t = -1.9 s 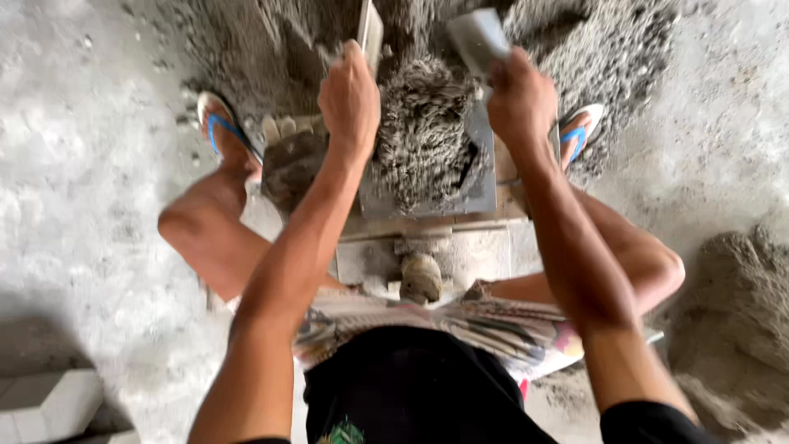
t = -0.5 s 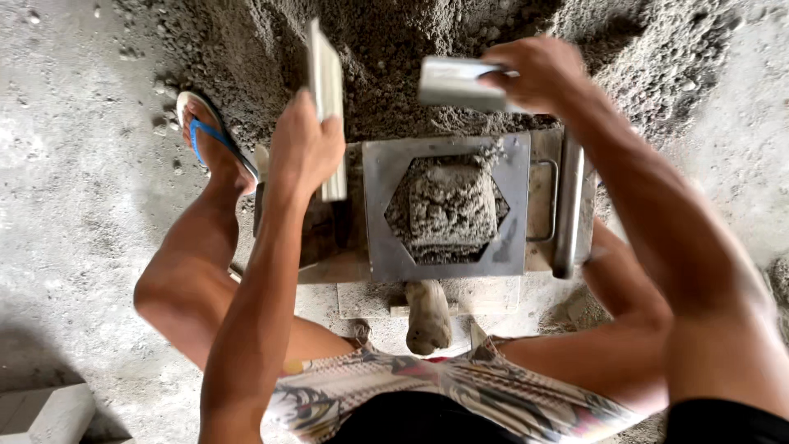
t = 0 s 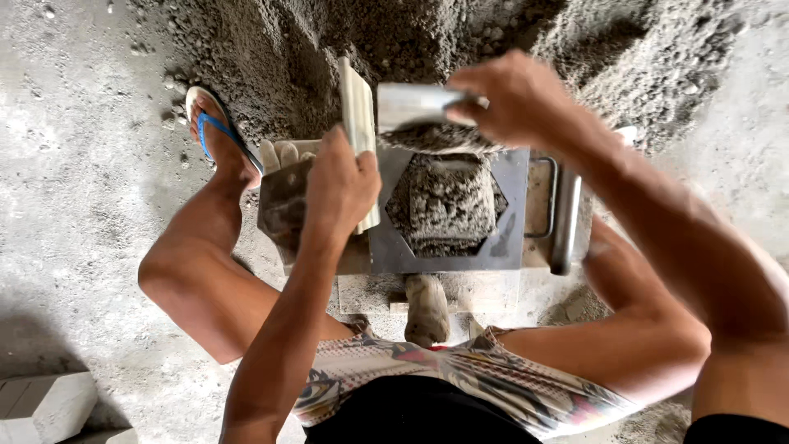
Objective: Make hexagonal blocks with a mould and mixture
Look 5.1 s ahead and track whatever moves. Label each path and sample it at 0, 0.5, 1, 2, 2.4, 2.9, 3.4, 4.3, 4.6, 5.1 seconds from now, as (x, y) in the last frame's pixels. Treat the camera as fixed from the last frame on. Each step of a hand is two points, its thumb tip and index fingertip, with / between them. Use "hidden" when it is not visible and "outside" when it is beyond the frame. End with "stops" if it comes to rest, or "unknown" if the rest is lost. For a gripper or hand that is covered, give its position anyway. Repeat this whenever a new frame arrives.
pale flat scraper plate: (359, 142) (415, 180) (451, 163) (345, 96) (413, 74) (406, 76) stops
small grey metal scraper: (425, 111) (488, 170) (465, 285) (556, 113) (492, 49) (503, 64) stops
wooden hexagonal tamper: hidden hidden hidden (232, 291) (232, 291) (232, 291) (231, 282) (397, 210) (448, 202) (440, 193)
steel pipe: (565, 216) (565, 216) (565, 216) (565, 216) (565, 216) (565, 216) (565, 216) (565, 216) (570, 185) (618, 233)
left hand: (362, 150)/(356, 135) (420, 230)/(410, 193) (419, 185)/(428, 156) (333, 99)/(329, 92) (423, 98)/(403, 64) (214, 162)/(197, 135) (225, 281)/(193, 277) (440, 224)/(424, 166) (516, 227)/(482, 174) (505, 231)/(480, 177)
right hand: (454, 117)/(467, 121) (506, 212)/(496, 179) (502, 272)/(476, 273) (570, 105)/(572, 109) (508, 83)/(517, 45) (322, 124)/(320, 105) (172, 311)/(165, 309) (579, 182)/(579, 173) (553, 176)/(585, 158) (621, 191)/(625, 185)

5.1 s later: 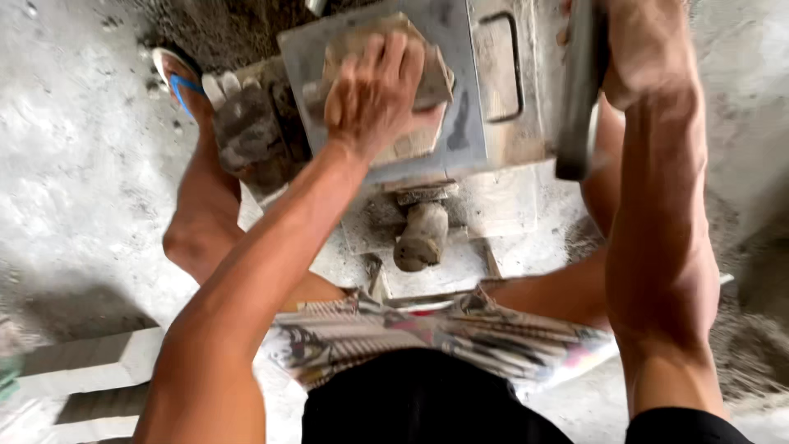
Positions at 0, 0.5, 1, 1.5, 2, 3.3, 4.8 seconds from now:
wooden hexagonal tamper: (382, 92) (390, 83) (378, 69) (373, 83) (380, 79) (143, 231) hidden
steel pipe: (582, 80) (397, 179) (405, 122) (403, 119) (437, 153) (499, 67) (499, 67)
left hand: (453, 117)/(402, 52) (362, 100)/(338, 41) (357, 109)/(325, 52) (353, 115)/(323, 77) (363, 115)/(337, 62) (141, 243)/(87, 247) (403, 63)/(372, 17)
right hand: (583, 22)/(586, 12) (363, 128)/(382, 155) (360, 88)/(379, 136) (380, 127)/(395, 127) (407, 117)/(408, 161) (102, 244)/(40, 258) outside

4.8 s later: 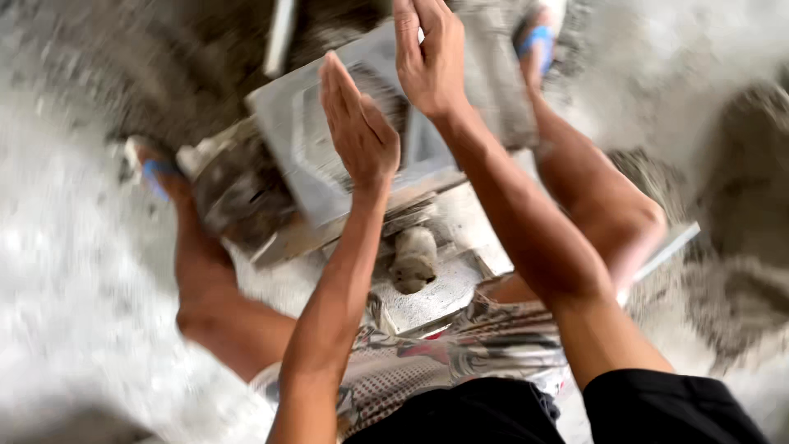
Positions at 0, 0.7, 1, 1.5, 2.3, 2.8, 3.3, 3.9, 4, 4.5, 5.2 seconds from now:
large rectangular steel trowel: (666, 250) (644, 255) (554, 292) (571, 286) (553, 98) (374, 28) (361, 84) (348, 102) (373, 70) (411, 75) (350, 139)
left hand: (361, 100)/(327, 68) (778, 252)/outside (766, 256)/(771, 247) outside (288, 150)/(282, 114) (321, 144)/(292, 116) (241, 207)/(221, 174) (277, 164)/(256, 131) (291, 141)/(266, 112) (303, 144)/(282, 112) (283, 165)/(264, 131)
right hand: outside/(427, 30) (655, 264)/(660, 266) (579, 299)/(576, 302) (589, 285)/(588, 290) (537, 140)/(555, 126) outside (433, 41)/(400, 51) (345, 88)/(362, 33) (378, 38)/outside (436, 65)/(413, 29) (362, 129)/(383, 104)

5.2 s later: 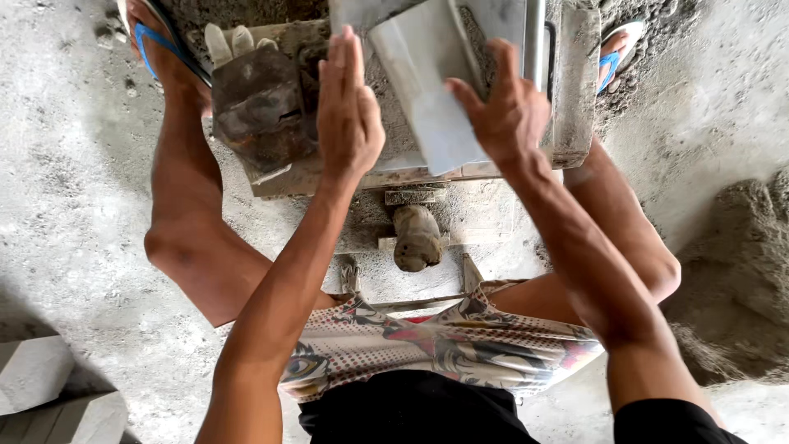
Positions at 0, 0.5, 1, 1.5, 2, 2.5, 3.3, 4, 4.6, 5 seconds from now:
steel pipe: (535, 43) (535, 43) (535, 43) (535, 43) (535, 43) (535, 43) (530, 58) (524, 52) (534, 115) (564, 66)
large rectangular steel trowel: (432, 84) (523, 57) outside (639, 299) (646, 291) stops
dark metal hexagonal press plate: (260, 107) (260, 107) (260, 107) (260, 107) (260, 107) (271, 107) (396, 79) (434, 76) stops
left hand: (351, 83)/(340, 35) (385, 63)/(380, 15) (721, 134)/outside (754, 269)/(753, 271) (466, 80)/(465, 72) (313, 121)/(277, 81) (431, 110)/(410, 60) (477, 103)/(457, 53) (489, 94)/(474, 18) (419, 75)/(372, 20)
right hand: (448, 78)/(484, 58) (542, 49)/(564, 62) outside (641, 295)/(668, 290) (551, 96)/(549, 79) (407, 95)/(405, 79) (553, 97)/(561, 91) (554, 91)/(558, 81) (567, 110)/(564, 99) (528, 121)/(633, 72)

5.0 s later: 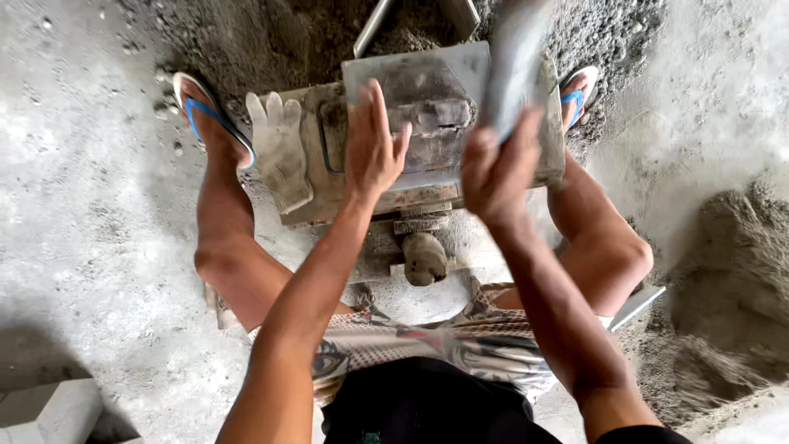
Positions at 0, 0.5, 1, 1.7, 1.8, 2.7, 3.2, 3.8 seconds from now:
steel pipe: (508, 92) (447, 146) (449, 130) (442, 171) (447, 166) (449, 207) (446, 178) (538, 117)
dark metal hexagonal press plate: (419, 117) (421, 115) (418, 118) (424, 119) (421, 119) (423, 113) (421, 114) (417, 135)
left hand: (410, 114)/(372, 77) (407, 133)/(383, 96) (405, 137)/(380, 99) (402, 133)/(379, 97) (405, 135)/(382, 97) (398, 145)/(373, 112) (397, 146)/(377, 114) (305, 97)/(303, 134)
right hand: (486, 129)/(548, 90) (435, 117)/(435, 157) (419, 138)/(435, 151) (424, 151)/(434, 179) (433, 151)/(433, 181) (444, 187)/(443, 213) (434, 165)/(439, 196) (525, 117)/(545, 127)

